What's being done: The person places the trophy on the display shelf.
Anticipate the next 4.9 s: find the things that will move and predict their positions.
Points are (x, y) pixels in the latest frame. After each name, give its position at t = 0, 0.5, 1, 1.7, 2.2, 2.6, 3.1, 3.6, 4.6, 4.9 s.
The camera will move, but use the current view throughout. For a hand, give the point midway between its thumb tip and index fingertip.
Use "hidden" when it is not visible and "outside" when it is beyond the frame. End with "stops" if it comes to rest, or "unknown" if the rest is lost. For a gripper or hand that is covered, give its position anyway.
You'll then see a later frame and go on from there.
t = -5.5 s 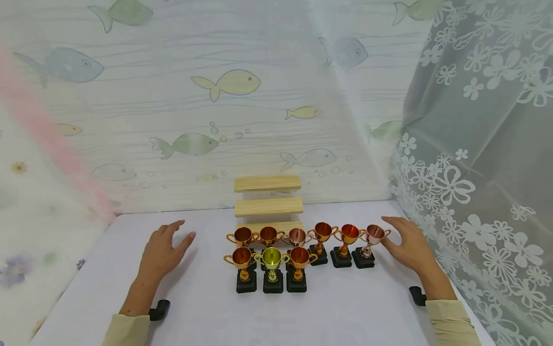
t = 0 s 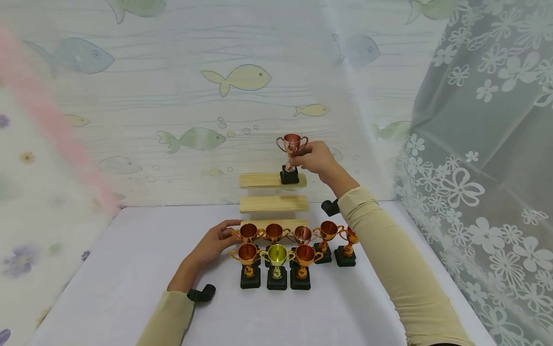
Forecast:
rose-gold trophy with black base: (290, 159) (270, 160) (258, 162) stops
right hand: (288, 160) (267, 160) (255, 162) (253, 162) (271, 165) (287, 174) (312, 194) (339, 217) (352, 244) (350, 246)

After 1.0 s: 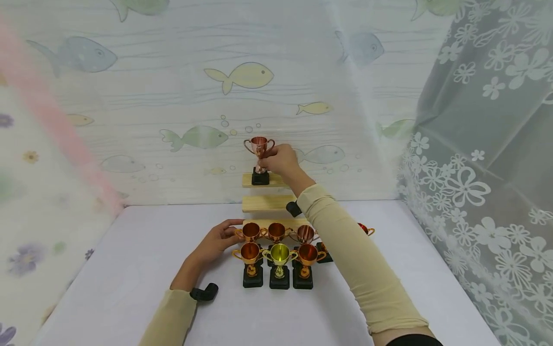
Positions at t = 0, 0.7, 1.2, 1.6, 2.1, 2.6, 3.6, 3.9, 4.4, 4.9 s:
orange-gold trophy with black base: (359, 235) (359, 235) (359, 235) (359, 235) (359, 235) (359, 235) (359, 235) (359, 243) stops
right hand: (257, 161) (255, 161) (274, 164) (290, 173) (315, 193) (341, 216) (355, 243) stops

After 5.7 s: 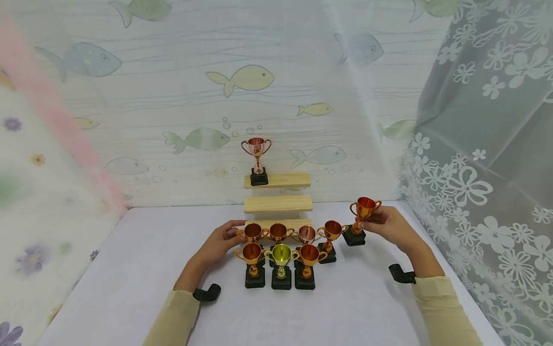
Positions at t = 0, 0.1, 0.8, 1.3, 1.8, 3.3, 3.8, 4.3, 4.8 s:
orange-gold trophy with black base: (359, 222) (358, 216) (337, 182) (315, 166) (296, 161) (280, 161) stops
right hand: (355, 221) (354, 216) (333, 182) (313, 168) (293, 163) (278, 164) (289, 170) (304, 182) (326, 196)

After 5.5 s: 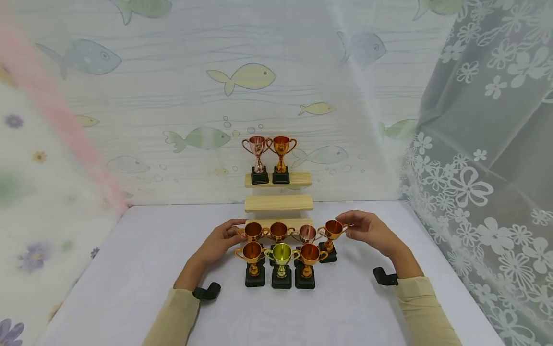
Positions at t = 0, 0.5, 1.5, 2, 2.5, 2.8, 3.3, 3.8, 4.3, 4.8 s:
orange-gold trophy with black base: (330, 240) (330, 240) (331, 239) (333, 233) (334, 222) (329, 208) (322, 183) (311, 165) (304, 162) (303, 160)
right hand: (338, 227) (327, 239) (327, 240) (330, 233) (330, 221) (327, 208) (318, 185) (309, 166) (302, 163) (300, 162)

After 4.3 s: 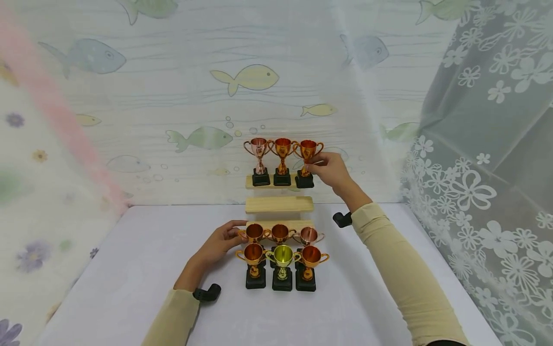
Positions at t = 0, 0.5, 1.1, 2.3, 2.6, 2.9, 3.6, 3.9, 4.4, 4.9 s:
rose-gold trophy with black base: (308, 242) (308, 242) (308, 242) (308, 242) (308, 242) (308, 242) (309, 243) (309, 241) (310, 234) (306, 219)
right hand: (304, 165) (302, 164) (310, 166) (317, 232) (312, 244) (307, 251) (304, 248) (307, 245) (310, 239) (304, 222)

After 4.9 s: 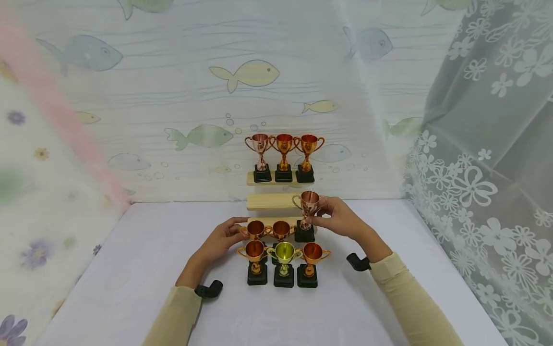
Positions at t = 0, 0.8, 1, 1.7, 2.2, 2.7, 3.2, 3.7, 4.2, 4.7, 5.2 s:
rose-gold trophy with black base: (307, 216) (288, 193) (281, 190) (268, 185) (264, 184) stops
right hand: (305, 218) (285, 195) (278, 190) (265, 187) (262, 185) (261, 186) (275, 190) (292, 209) (305, 223) (308, 252) (305, 261)

